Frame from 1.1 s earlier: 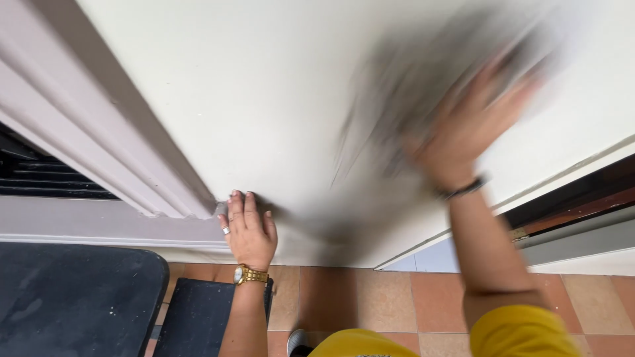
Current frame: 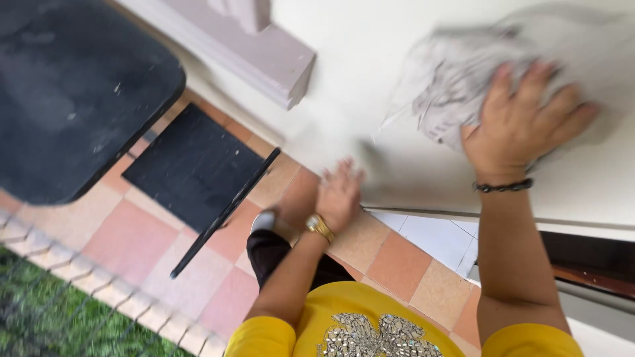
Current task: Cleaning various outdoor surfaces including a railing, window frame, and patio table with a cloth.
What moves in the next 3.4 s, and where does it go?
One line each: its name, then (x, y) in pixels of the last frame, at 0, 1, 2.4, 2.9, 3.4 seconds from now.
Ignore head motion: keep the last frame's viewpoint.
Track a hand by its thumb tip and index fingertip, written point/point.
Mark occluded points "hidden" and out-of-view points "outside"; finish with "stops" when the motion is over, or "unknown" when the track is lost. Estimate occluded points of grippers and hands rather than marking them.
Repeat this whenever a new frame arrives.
light grey cleaning cloth: (476, 89) (289, 146) (223, 109) (333, 186) (424, 150)
left hand: (356, 188)/(360, 171) (257, 250)/(259, 245) (222, 245)/(224, 240) (246, 248)/(246, 240) (274, 260)/(270, 253)
right hand: (501, 73)/(512, 54) (287, 146)/(276, 131) (227, 99)/(220, 103) (338, 202)/(327, 184) (444, 152)/(430, 143)

